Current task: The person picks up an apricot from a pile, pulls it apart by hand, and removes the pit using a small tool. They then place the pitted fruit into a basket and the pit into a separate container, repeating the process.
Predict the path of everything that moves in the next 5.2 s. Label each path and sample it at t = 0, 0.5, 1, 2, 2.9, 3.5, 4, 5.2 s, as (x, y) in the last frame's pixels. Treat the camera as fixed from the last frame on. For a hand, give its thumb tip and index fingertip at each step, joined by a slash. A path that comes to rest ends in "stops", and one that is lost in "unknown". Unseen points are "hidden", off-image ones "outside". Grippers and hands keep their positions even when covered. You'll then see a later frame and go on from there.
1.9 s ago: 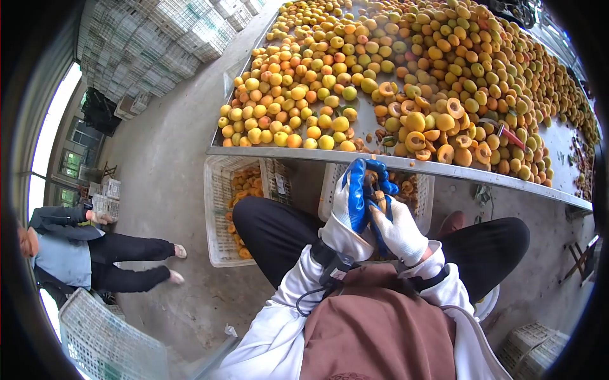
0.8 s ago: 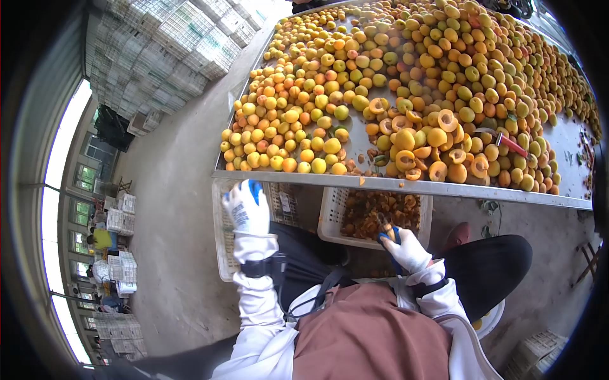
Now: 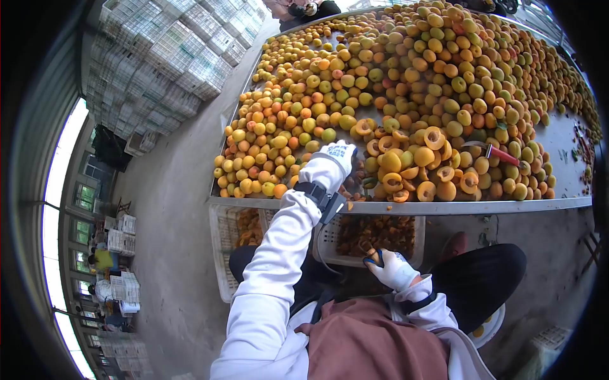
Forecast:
small wooden-handled pitting tool: (371, 253) (371, 255) (376, 253) (351, 250) (357, 254) (362, 258) (367, 268) (386, 251)
apricot half: hidden hidden (343, 150) (340, 224) (349, 238) (353, 244) (363, 250) hidden
left hand: (350, 161)/(350, 152) (375, 146)/(369, 134) (344, 150)/(345, 140) (323, 218)/(342, 209) (335, 230)/(350, 230) (343, 229)/(363, 238) (355, 226)/(371, 246) (406, 182)/(384, 176)
right hand: (368, 263)/(377, 260) (367, 265)/(378, 261) (369, 263)/(379, 258) (345, 264)/(351, 256) (351, 264)/(352, 255) (360, 271)/(357, 271) (365, 280)/(354, 263) (379, 260)/(388, 255)

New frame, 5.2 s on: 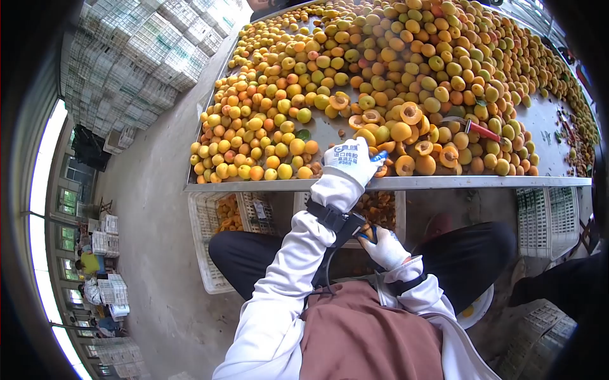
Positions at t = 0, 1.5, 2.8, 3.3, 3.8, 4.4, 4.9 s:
small wooden-handled pitting tool: (366, 229) (381, 218) (392, 231) (382, 238) (365, 237) (353, 241) (351, 251)
apricot half: hidden (360, 134) (384, 216) (372, 212) (351, 215) (344, 223) (344, 230)
left hand: (384, 156)/(361, 151) (360, 135)/(356, 121) (379, 201)/(395, 199) (372, 199)/(382, 209) (340, 193)/(363, 203) (334, 200)/(354, 214) (341, 204)/(352, 217)
right hand: (360, 239)/(370, 233) (373, 226)/(375, 220) (382, 244)/(392, 241) (378, 255)/(377, 241) (359, 247)/(361, 243) (346, 253)/(348, 248) (345, 256)/(340, 251)

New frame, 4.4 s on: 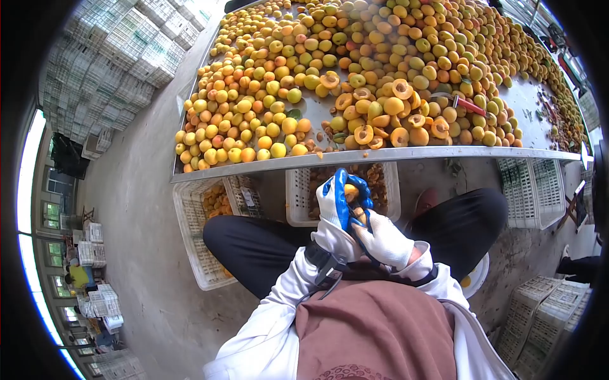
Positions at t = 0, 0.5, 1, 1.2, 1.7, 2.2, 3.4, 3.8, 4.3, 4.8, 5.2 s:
small wooden-handled pitting tool: (358, 212) (357, 222) (369, 201) (369, 193) (364, 195) (369, 202) (369, 198) (340, 207) (349, 203) (347, 208) (347, 215)
apricot half: (330, 80) (330, 80) (330, 80) (330, 80) (330, 80) (330, 80) (299, 120) (319, 176) (334, 189) (339, 191) (340, 201)
left hand: (339, 170)/(359, 183) (345, 174)/(357, 186) (321, 171)/(342, 169) (332, 178)/(351, 173) (339, 181)/(351, 174) (215, 181)/(218, 174) (290, 106)/(301, 101) (300, 166)/(317, 160) (315, 172)/(337, 173) (317, 175)/(341, 175) (314, 178)/(348, 193)
right hand: (353, 224)/(353, 220) (352, 228)/(345, 224) (370, 215)/(363, 219) (356, 210)/(360, 188) (355, 208)/(357, 196) (362, 210)/(371, 203) (364, 208)/(367, 199) (337, 224)/(340, 213) (344, 218)/(346, 208) (342, 222)/(345, 211) (343, 225)/(347, 221)

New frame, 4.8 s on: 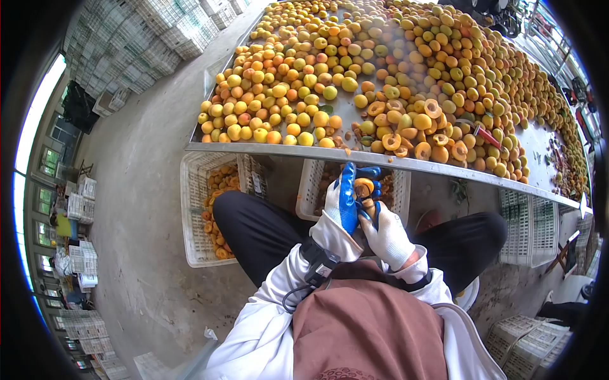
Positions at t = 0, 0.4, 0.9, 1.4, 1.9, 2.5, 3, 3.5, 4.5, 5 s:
small wooden-handled pitting tool: (367, 204) (365, 212) (371, 219) (370, 221) (372, 222) (387, 196) (379, 205) (389, 205) (379, 193) (377, 201)
apricot half: (363, 187) (364, 196) (368, 202) (371, 206) (371, 201) (348, 178) hidden hidden hidden hidden
left hand: (347, 168)/(368, 172) (346, 168)/(373, 190) (353, 168)/(373, 194) (363, 171)/(377, 200) (367, 172)/(375, 196) (335, 161)/(351, 160) (334, 135)/(327, 114) (397, 139)/(391, 133) (361, 157)/(378, 164) (368, 163)/(381, 172)
right hand: (360, 217)/(365, 207) (360, 221)/(364, 218) (365, 226)/(362, 233) (364, 233)/(361, 231) (376, 225)/(364, 211) (375, 208)/(377, 200) (373, 215)/(377, 207) (382, 214)/(387, 210) (369, 204)/(371, 197) (371, 208)/(373, 201)

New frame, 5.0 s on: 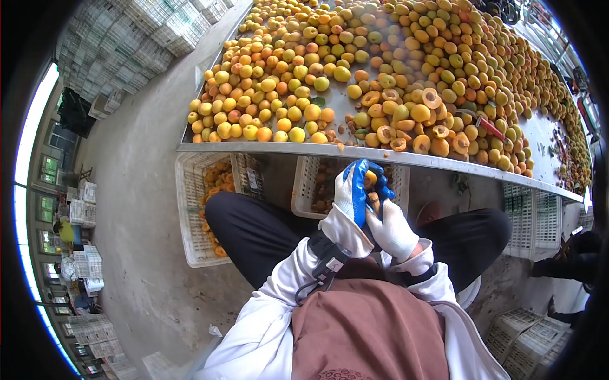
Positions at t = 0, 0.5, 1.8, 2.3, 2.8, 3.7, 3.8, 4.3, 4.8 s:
small wooden-handled pitting tool: (373, 199) (379, 210) (386, 188) (393, 195) (401, 190) (394, 190) (389, 191) (374, 184) (373, 187)
apricot half: (369, 180) (371, 178) (374, 182) (234, 158) hidden hidden hidden hidden hidden
apricot half: (385, 134) (385, 134) (385, 134) (385, 134) (373, 125) (343, 104) (332, 111) (353, 158) (366, 169)
left hand: (360, 161)/(376, 171) (363, 157)/(384, 169) (365, 169)/(384, 162) (243, 155)/(238, 142) (390, 141)/(376, 128) (337, 102)/(353, 95) (323, 109)/(336, 101) (346, 151)/(361, 142) (352, 148)/(370, 153)
right hand: (366, 208)/(369, 199) (383, 220)/(370, 214) (372, 201)/(380, 187) (382, 202)/(387, 196) (390, 198)/(398, 189) (382, 200)/(386, 189) (378, 203)/(382, 192) (364, 199)/(363, 196) (367, 197)/(366, 190)

